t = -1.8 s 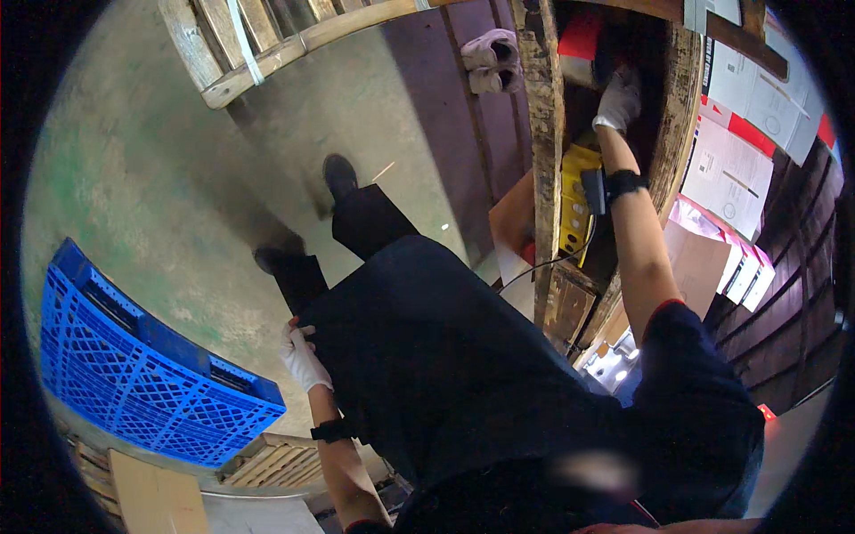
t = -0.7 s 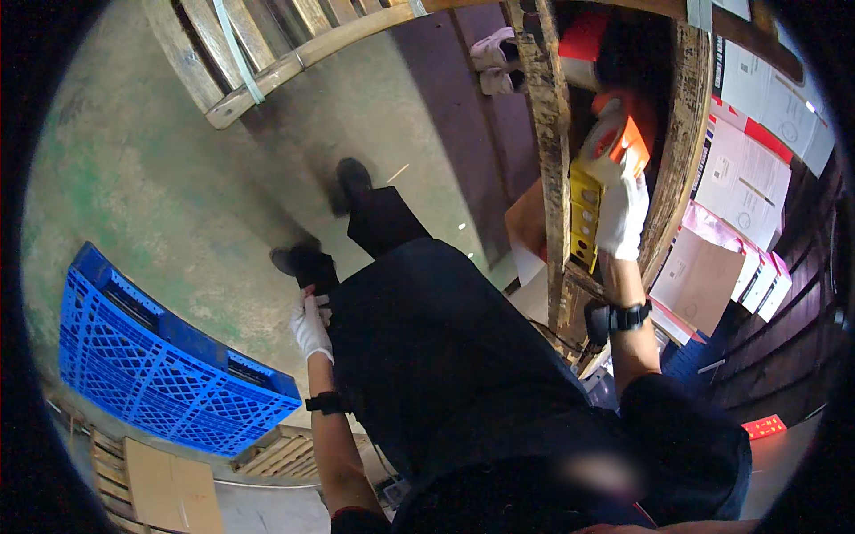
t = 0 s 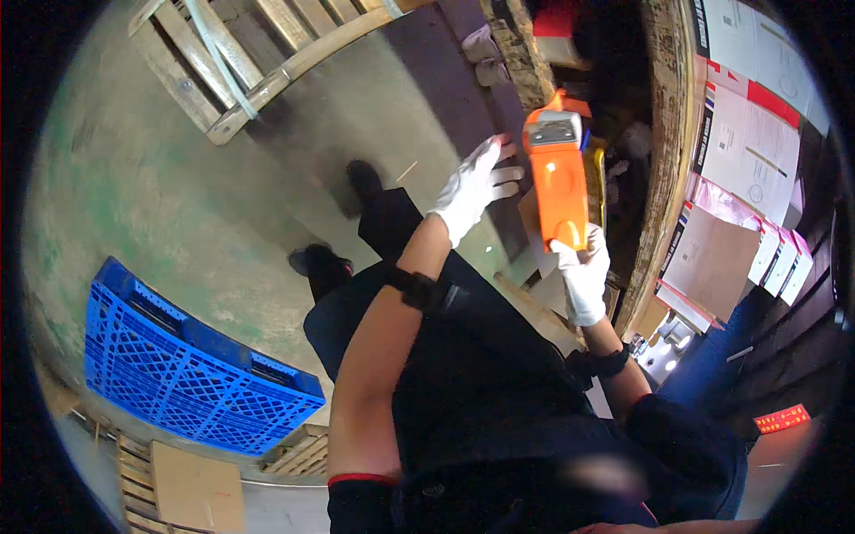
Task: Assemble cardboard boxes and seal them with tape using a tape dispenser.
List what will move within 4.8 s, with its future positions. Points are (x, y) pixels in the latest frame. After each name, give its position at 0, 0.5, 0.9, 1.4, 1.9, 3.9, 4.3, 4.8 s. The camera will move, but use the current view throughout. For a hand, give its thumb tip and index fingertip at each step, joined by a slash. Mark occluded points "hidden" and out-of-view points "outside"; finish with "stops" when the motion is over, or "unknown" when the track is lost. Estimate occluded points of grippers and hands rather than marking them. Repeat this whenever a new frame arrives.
orange tape dispenser: (558, 180) (518, 233) (486, 277) (444, 329) (489, 326) (538, 466) (530, 458) (570, 454)
blue and orange tape dispenser: (572, 107) (527, 132) (486, 159) (408, 201) (239, 216) (428, 439) (418, 506) outside
left hand: (497, 145)/(512, 143) (483, 150)/(513, 165) (465, 198)/(475, 202) (362, 251)/(404, 247) (230, 263)/(247, 219) (467, 468)/(459, 429) (478, 494)/(485, 497) outside
right hand: (550, 241)/(571, 220) (520, 281)/(540, 266) (490, 320)/(503, 303) (470, 369)/(481, 335) (505, 359)/(522, 322) (575, 470)/(579, 455) (561, 458)/(572, 435) (598, 454)/(601, 443)

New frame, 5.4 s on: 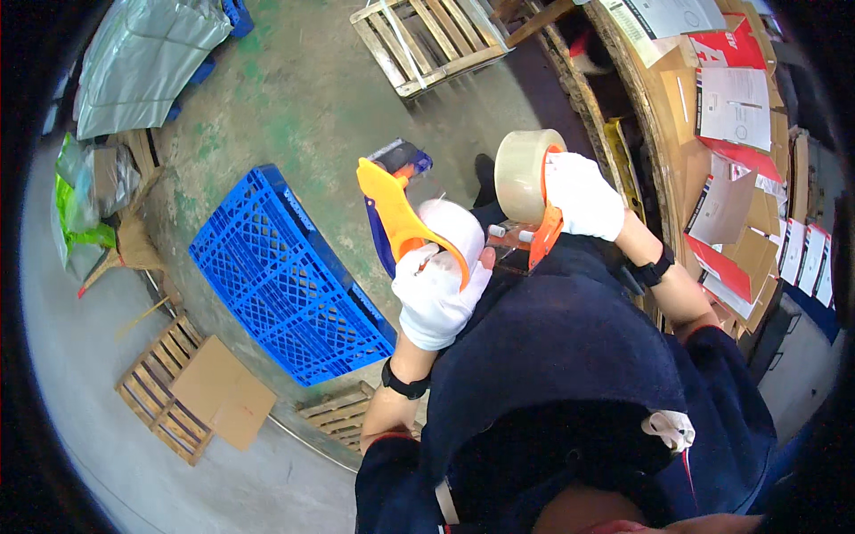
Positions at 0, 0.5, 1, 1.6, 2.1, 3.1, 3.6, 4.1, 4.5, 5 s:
orange tape dispenser: (532, 194) (528, 167) (519, 164) (608, 86) hidden hidden hidden hidden hidden hidden
blue and orange tape dispenser: (414, 214) (415, 193) (423, 199) (396, 188) (424, 185) (438, 172) (347, 315) (286, 407) (270, 424) (256, 434)
left hand: (487, 256)/(473, 246) (469, 221)/(474, 217) (456, 230)/(458, 193) (412, 217)/(378, 179) (432, 213)/(415, 175) (453, 220)/(416, 211) (361, 356)/(339, 350) (328, 416)/(319, 410) (353, 446)/(348, 444) (273, 437)/(275, 423)
right hand: (552, 214)/(548, 189) (551, 185)/(552, 176) (539, 177)/(542, 170) (593, 95)/(615, 109) (614, 74)/(628, 69) (467, 178)/(453, 172) (326, 291)/(332, 317) (264, 397)/(284, 411) (258, 429)/(266, 420) (240, 435)/(255, 427)

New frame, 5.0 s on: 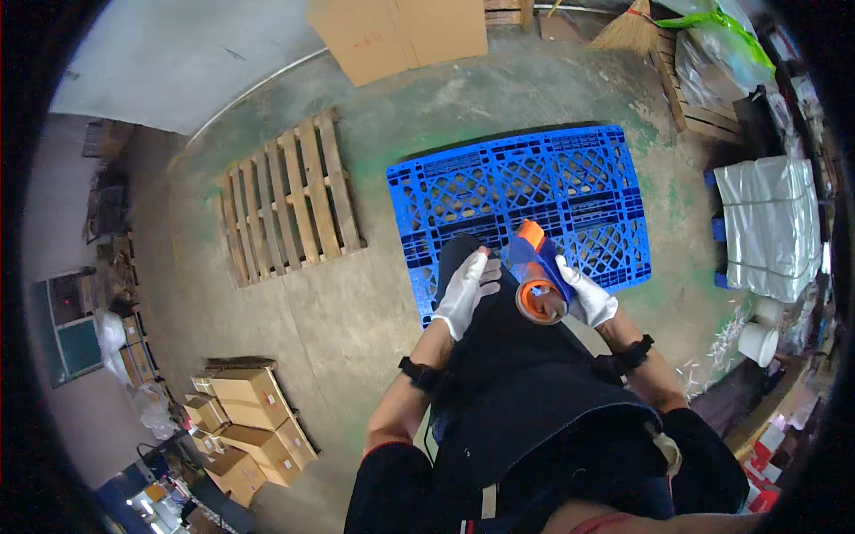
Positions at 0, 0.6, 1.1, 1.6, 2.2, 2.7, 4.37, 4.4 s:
blue and orange tape dispenser: (538, 274) (500, 113) outside outside outside outside outside outside
thin white bundle strap: hidden hidden (387, 6) (387, 6) (386, 8) (403, 2) (407, 18) (414, 23)
left hand: (479, 251)/(490, 253) (466, 97)/(480, 108) outside outside outside outside (422, 19)/(420, 22) (431, 29)/(430, 32)
right hand: (566, 258)/(538, 264) (508, 117)/(526, 141) (489, 2)/(501, 16) outside outside outside outside outside

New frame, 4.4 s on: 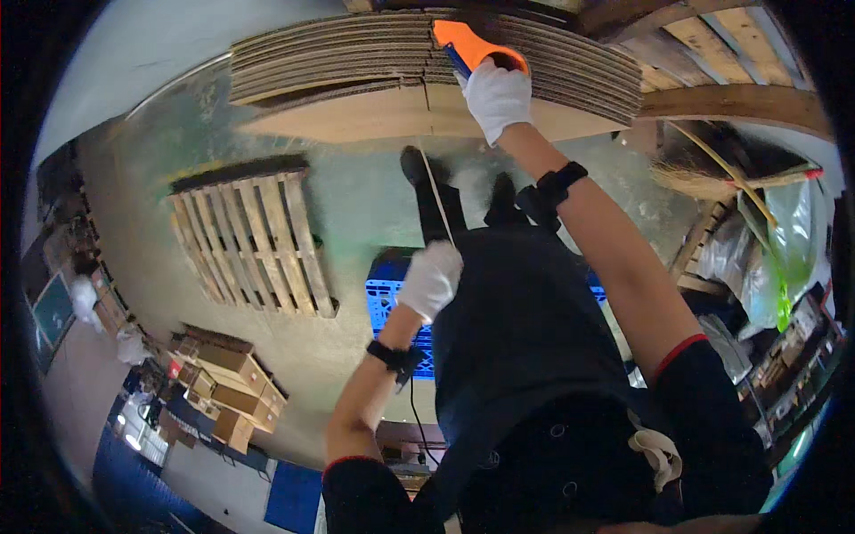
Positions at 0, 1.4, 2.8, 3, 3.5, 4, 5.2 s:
blue and orange tape dispenser: (477, 53) (549, 156) (421, 251) (395, 211) (373, 190) (412, 191) (422, 235)
thin white bundle strap: (437, 198) (473, 258) hidden hidden hidden hidden hidden
brown cardboard box: (423, 116) (440, 167) (403, 225) (413, 220) (395, 211) (402, 205) (410, 212)
left hand: (456, 265)/(452, 262) (415, 183)/(380, 162) (402, 258)/(378, 225) (387, 286)/(382, 282) (390, 251)/(360, 219) (392, 240)/(345, 236) (396, 239)/(396, 226)
right hand: (457, 76)/(487, 75) (561, 176)/(566, 169) (428, 265)/(428, 245) (408, 226)/(409, 219) (375, 214)/(371, 180) (399, 215)/(410, 191) (428, 252)/(447, 244)

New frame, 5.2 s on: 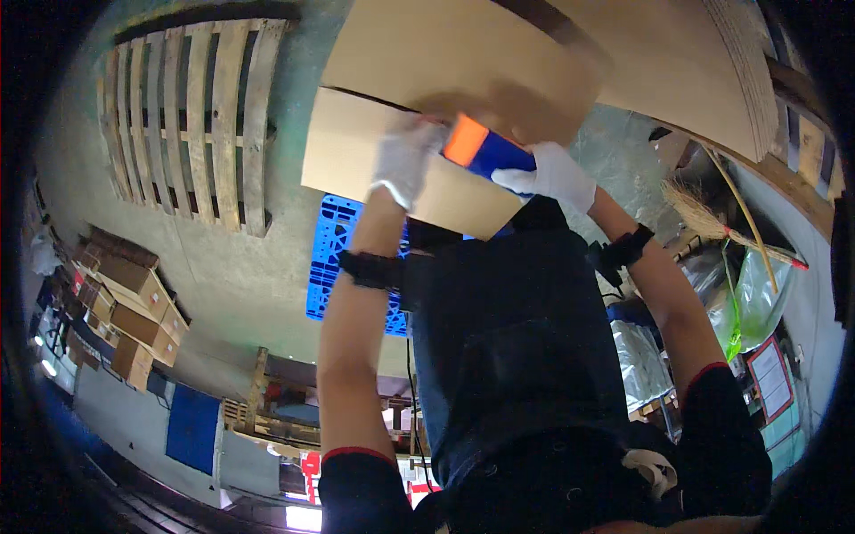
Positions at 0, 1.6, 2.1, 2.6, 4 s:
blue and orange tape dispenser: (486, 151) (575, 196) (539, 164) (643, 234) (673, 226)
brown cardboard box: (448, 113) (415, 108) (408, 112) (516, 162) (667, 224)
brown cardboard box: (668, 67) (668, 67) (668, 67) (668, 67) (709, 83)
left hand: (424, 142)/(434, 125) (528, 177)/(546, 142) (332, 66)/(307, 55) (471, 153)/(425, 129) (690, 40)/(719, 20)
right hand: (496, 180)/(512, 177) (567, 199)/(585, 212) (523, 156)/(520, 168) (623, 227)/(613, 221) (656, 243)/(658, 242)

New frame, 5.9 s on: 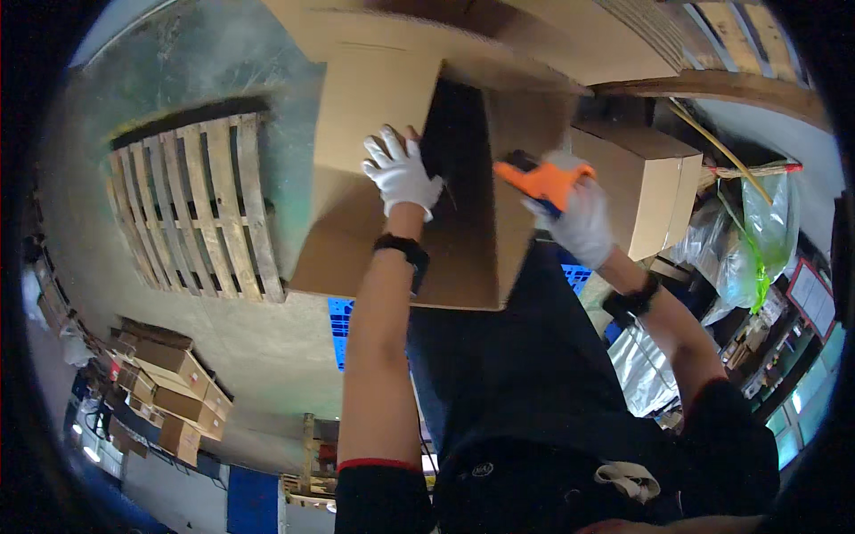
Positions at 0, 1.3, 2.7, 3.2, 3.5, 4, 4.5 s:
blue and orange tape dispenser: (541, 180) (398, 126) (480, 166) (402, 151) (377, 155) (535, 182) (564, 192)
brown cardboard box: (427, 174) (429, 158) (422, 148) (432, 163) (439, 166) (417, 160) (398, 156)
left hand: (431, 176)/(402, 129) (447, 271)/(443, 237) (410, 159)/(411, 149) (319, 155)/(324, 145) (315, 135)/(299, 139) (321, 135)/(304, 129) (513, 196)/(510, 156)
right hand: (535, 198)/(547, 177) (407, 160)/(422, 133) (483, 175)/(493, 177) (411, 173)/(433, 161) (363, 170)/(409, 171) (526, 192)/(543, 198) (554, 198)/(571, 204)

